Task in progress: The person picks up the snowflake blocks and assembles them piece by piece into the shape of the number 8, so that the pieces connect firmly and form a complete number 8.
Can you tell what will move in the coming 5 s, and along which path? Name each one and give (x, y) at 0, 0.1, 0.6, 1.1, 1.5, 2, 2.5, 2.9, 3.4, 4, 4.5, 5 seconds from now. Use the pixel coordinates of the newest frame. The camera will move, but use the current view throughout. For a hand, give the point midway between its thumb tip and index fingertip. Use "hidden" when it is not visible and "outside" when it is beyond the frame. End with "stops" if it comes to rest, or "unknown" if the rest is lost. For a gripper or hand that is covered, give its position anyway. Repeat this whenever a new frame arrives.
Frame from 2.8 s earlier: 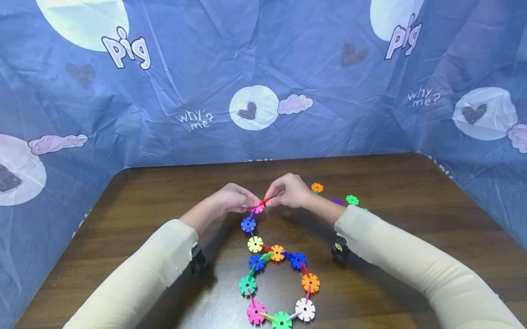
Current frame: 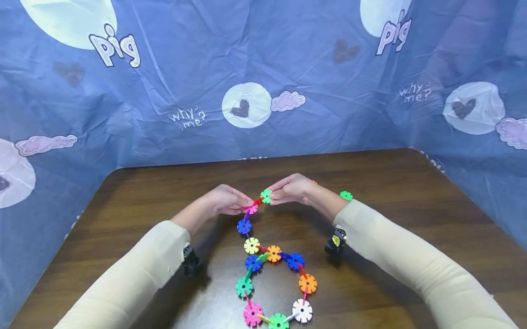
multicolored snowflake block assembly: (252, 246) (252, 247) (247, 251) (243, 242) (242, 233) (242, 233) (241, 234) stops
red snowflake block: (259, 201) (256, 203) (248, 204) (245, 197) (247, 191) (247, 193) (244, 193) stops
light green snowflake block: (267, 196) (265, 197) (256, 199) (253, 193) (254, 188) (255, 190) (252, 191) stops
light green snowflake block: hidden hidden (358, 209) (358, 209) (358, 209) (358, 209) (358, 209) (358, 209) (356, 209) (320, 200) (273, 191) (260, 191)
left hand: (252, 202) (250, 203) (248, 195) (251, 189) (252, 183) (252, 186) stops
right hand: (266, 193) (265, 193) (257, 195) (254, 189) (256, 184) (272, 178) (298, 176) (329, 191) (347, 208) (315, 195) (273, 190) (259, 190)

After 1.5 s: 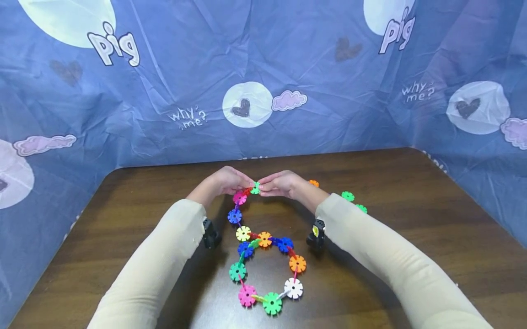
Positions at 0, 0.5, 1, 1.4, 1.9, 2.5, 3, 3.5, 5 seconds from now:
multicolored snowflake block assembly: (243, 234) (243, 234) (242, 234) (241, 235) (241, 236) (241, 236) (240, 237) (240, 237) (252, 245)
light green snowflake block: (361, 209) (361, 209) (361, 209) (361, 209) (358, 210) (322, 200) (274, 191) (261, 192) (257, 193)
right hand: (257, 184) (273, 178) (299, 176) (331, 191) (349, 208) (317, 195) (274, 190) (260, 190) (257, 191)

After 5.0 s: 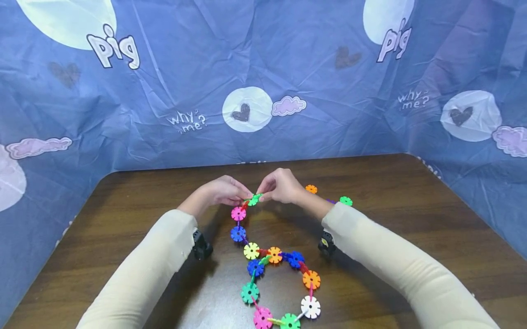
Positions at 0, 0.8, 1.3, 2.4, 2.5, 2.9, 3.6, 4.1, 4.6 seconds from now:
multicolored snowflake block assembly: (251, 250) (245, 251) (242, 253) (242, 253) (242, 253) (243, 254) (249, 256) (241, 259) (242, 259)
red snowflake block: (245, 206) (234, 209) (232, 211) (231, 212) (231, 212) (232, 211) (235, 213) (224, 216) (223, 217)
light green snowflake block: (252, 201) (242, 203) (239, 206) (239, 206) (239, 206) (241, 206) (242, 206) (231, 209) (229, 209)
light green snowflake block: (257, 197) (249, 199) (246, 201) (247, 201) (247, 202) (247, 202) (248, 202) (238, 204) (237, 204)
orange snowflake block: hidden (292, 195) (294, 196) (262, 199) (261, 199) (259, 200) (258, 199) (248, 201) (247, 201)
left hand: (251, 196) (241, 197) (238, 200) (238, 201) (238, 201) (239, 200) (240, 199) stops
right hand: (256, 195) (289, 193) (292, 195) (263, 196) (261, 196) (259, 197) (258, 194) (250, 197) (259, 194)

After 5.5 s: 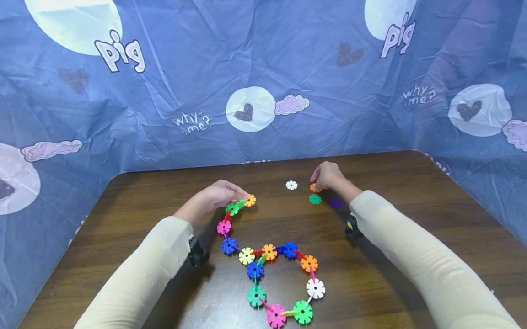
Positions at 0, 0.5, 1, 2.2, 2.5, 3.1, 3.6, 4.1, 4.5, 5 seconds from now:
multicolored snowflake block assembly: (246, 256) (247, 256) (246, 255) (246, 257) (247, 257) (251, 258) (266, 261) stops
red snowflake block: (227, 218) (227, 217) (227, 217) (227, 218) (228, 218) (229, 219) (234, 228) (231, 228) (228, 229) (225, 234)
light green snowflake block: (232, 209) (232, 209) (232, 209) (231, 210) (232, 209) (233, 211) (235, 218) (231, 218) (227, 220) (224, 224)
light green snowflake block: (240, 205) (240, 205) (240, 204) (239, 206) (240, 205) (240, 205) (241, 211) (237, 210) (232, 212) (229, 215)
orange snowflake block: (249, 200) (249, 200) (250, 200) (249, 202) (250, 201) (249, 200) (248, 205) (245, 205) (239, 205) (235, 209)
orange snowflake block: (315, 187) (319, 188) (321, 188) (260, 202) (258, 201) (257, 196) (253, 199) (252, 200) (246, 201) (242, 203)
left hand: (246, 197) (246, 197) (246, 197) (247, 198) (247, 198) (247, 197) (246, 200) (245, 199) (239, 200) (235, 203)
right hand: (307, 185) (311, 186) (314, 188) (258, 199) (257, 199) (254, 197) (253, 198) (273, 188) (308, 196) (303, 197)

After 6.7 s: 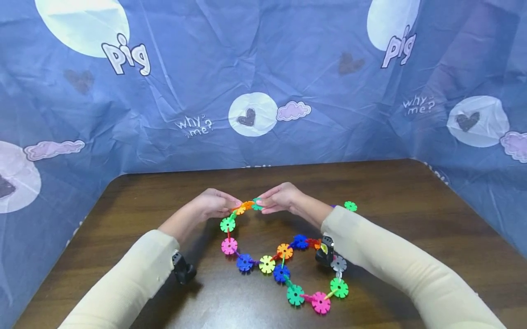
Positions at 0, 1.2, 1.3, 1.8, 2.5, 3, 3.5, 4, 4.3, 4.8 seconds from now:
red snowflake block: (228, 235) (222, 245) (221, 246) (221, 247) (220, 248) (219, 248) (219, 249) (217, 248) (218, 246) (218, 243)
light green snowflake block: (227, 225) (221, 235) (219, 236) (219, 237) (218, 238) (217, 238) (216, 240) (215, 238) (216, 236) (215, 233)
light green snowflake block: (233, 216) (225, 225) (223, 226) (223, 227) (222, 228) (222, 228) (220, 230) (219, 228) (220, 226) (220, 223)
orange snowflake block: (240, 210) (230, 217) (228, 217) (228, 218) (227, 219) (226, 220) (224, 220) (223, 219) (224, 217) (224, 214)
orange snowflake block: (247, 205) (239, 213) (237, 214) (237, 214) (235, 216) (235, 215) (233, 215) (231, 213) stops
teal green snowflake block: (257, 204) (250, 211) (247, 213) (247, 213) (246, 214) (245, 214) (242, 212) (240, 210) stops
white snowflake block: hidden hidden hidden (291, 191) (286, 192) (269, 203) (254, 212) (251, 209) stops
right hand: (255, 199) (267, 197) (275, 190) (287, 190) (283, 190) (267, 200) (255, 210) (253, 208) stops

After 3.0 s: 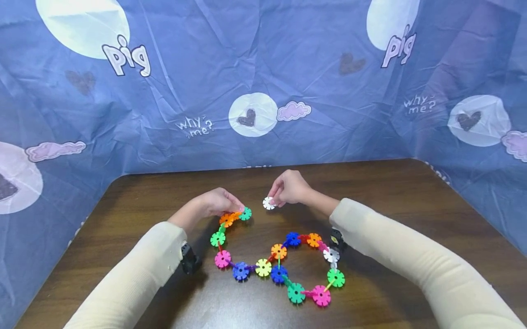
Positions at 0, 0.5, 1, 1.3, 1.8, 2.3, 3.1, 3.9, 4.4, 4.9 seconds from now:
multicolored snowflake block assembly: (263, 268) (263, 267) (261, 266) (261, 265) (261, 265) (263, 265) (272, 262) stops
white snowflake block: (269, 203) (254, 212) (251, 209) (250, 207) (250, 206) (250, 207) stops
right hand: (267, 200) (255, 210) (253, 209) (253, 206) (252, 206) (252, 205) (252, 205) (251, 207) (263, 203) (304, 197)

